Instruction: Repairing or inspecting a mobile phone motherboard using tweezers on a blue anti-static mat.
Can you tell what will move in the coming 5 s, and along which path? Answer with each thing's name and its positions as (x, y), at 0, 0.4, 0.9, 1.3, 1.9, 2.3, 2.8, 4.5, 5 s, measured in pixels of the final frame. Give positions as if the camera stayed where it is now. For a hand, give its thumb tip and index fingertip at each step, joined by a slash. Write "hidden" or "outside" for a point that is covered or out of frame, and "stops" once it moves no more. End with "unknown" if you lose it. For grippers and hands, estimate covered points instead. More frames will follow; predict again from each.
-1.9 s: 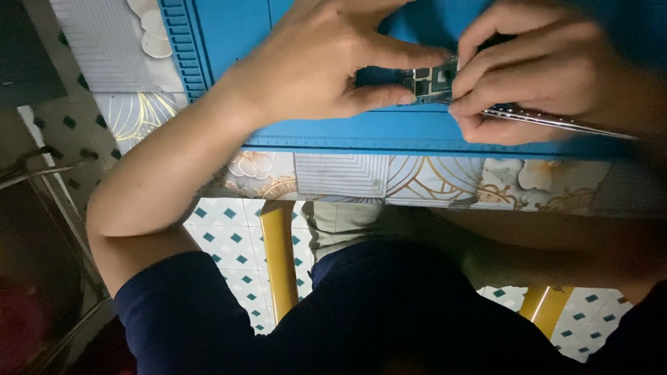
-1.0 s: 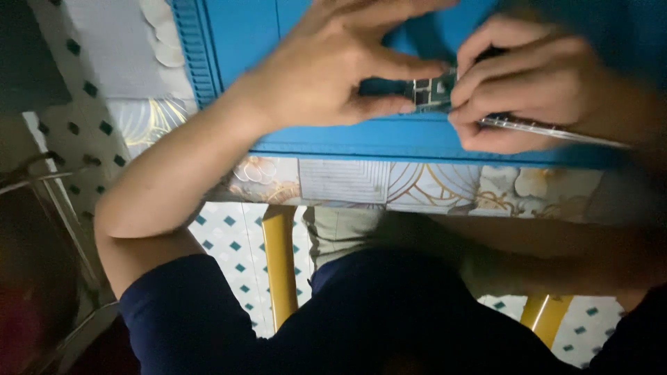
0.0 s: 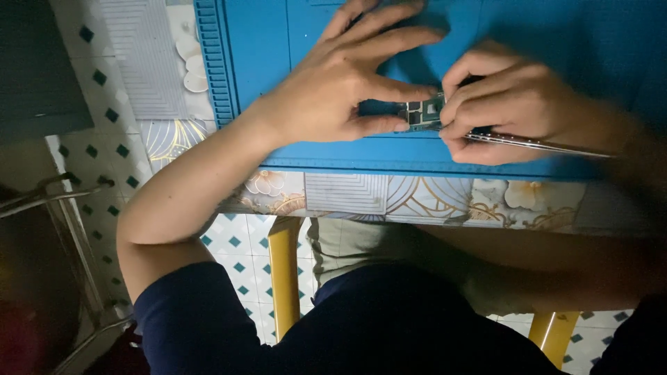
green phone motherboard: (427, 111) (428, 111) (430, 111) (430, 112) (440, 109) (458, 107) (463, 105) stops
perforated silver tweezers: (524, 143) (524, 141) (525, 142) (529, 145) (554, 121) (566, 96) (558, 71) (585, 48) (568, 59)
left hand: (415, 125)/(434, 98) (417, 123)/(436, 99) (416, 125)/(435, 98) (416, 126)/(436, 98) (415, 126)/(433, 96) (414, 123)/(432, 95) (418, 125)/(437, 80) stops
right hand: (437, 137)/(454, 138) (436, 134)/(455, 136) (441, 139)/(456, 138) (441, 139)/(466, 143) (448, 118)/(465, 110) (468, 71)/(465, 56) (519, 48)/(484, 0) (501, 30)/(522, 10) (491, 18)/(506, 17)

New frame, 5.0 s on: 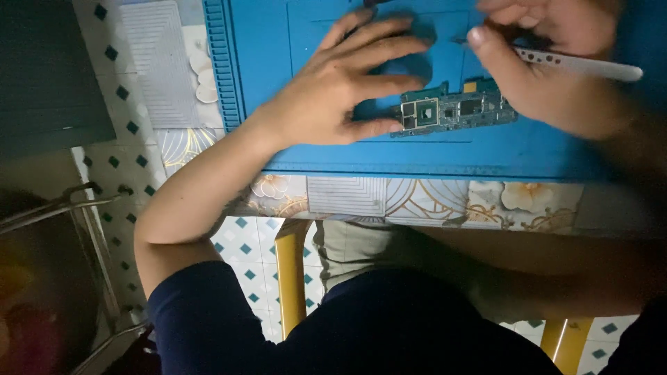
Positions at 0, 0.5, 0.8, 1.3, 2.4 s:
green phone motherboard: (454, 108) (436, 117) (431, 113) stops
perforated silver tweezers: (552, 59) (518, 103) (518, 139) (511, 137) (518, 138)
right hand: (477, 24)/(490, 22) (468, 121)/(459, 112) (471, 165)/(463, 149) (465, 151)/(452, 126) (451, 151)/(467, 140)

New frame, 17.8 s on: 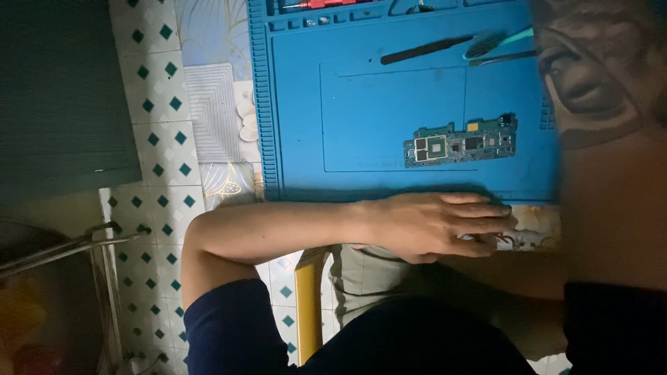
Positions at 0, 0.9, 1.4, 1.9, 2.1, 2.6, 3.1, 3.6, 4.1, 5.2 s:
green phone motherboard: (461, 144) (461, 144) (463, 152) (459, 148) (462, 148) (463, 159) (461, 168) (455, 168) (452, 167) (457, 160)
perforated silver tweezers: hidden (580, 142) (538, 167) (541, 161) (537, 159) (537, 153) (542, 165) (520, 182) (516, 182) (524, 182)
left hand: (448, 251)/(492, 254) (462, 172)/(451, 164) (458, 177)/(457, 134) (454, 168)/(456, 133) (455, 170)/(456, 132) (456, 185)/(457, 143) (453, 173)/(458, 159) (449, 192)/(446, 156) (457, 195)/(430, 156) (456, 188)/(426, 156)

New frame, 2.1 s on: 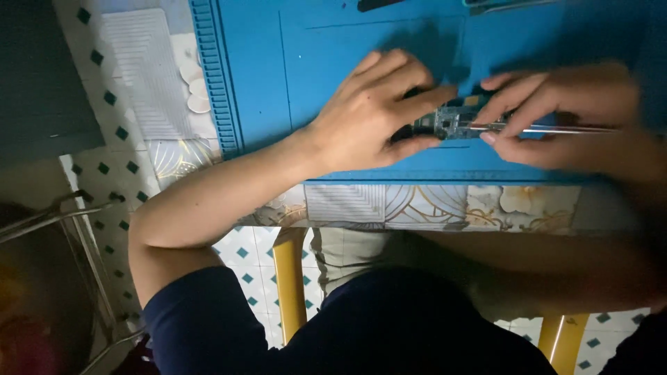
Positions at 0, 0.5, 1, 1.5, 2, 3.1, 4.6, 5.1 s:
green phone motherboard: (456, 122) (457, 135) (454, 148) (445, 145) (443, 143) (449, 138) (440, 142) (438, 141)
perforated silver tweezers: (542, 129) (544, 125) (545, 135) (519, 156) (516, 160) (524, 159) (515, 152) (514, 154)
left hand: (446, 144)/(449, 96) (445, 160)/(449, 110) (442, 148)/(450, 131) (436, 167)/(435, 125) (446, 170)/(417, 125) (446, 167)/(411, 126) stops
right hand: (492, 151)/(490, 141) (491, 148)/(508, 133) (526, 162)/(515, 151) (499, 182)/(484, 160) (479, 178)/(475, 166) (478, 178)/(477, 162) (483, 177)/(474, 162) (488, 182)/(471, 163)

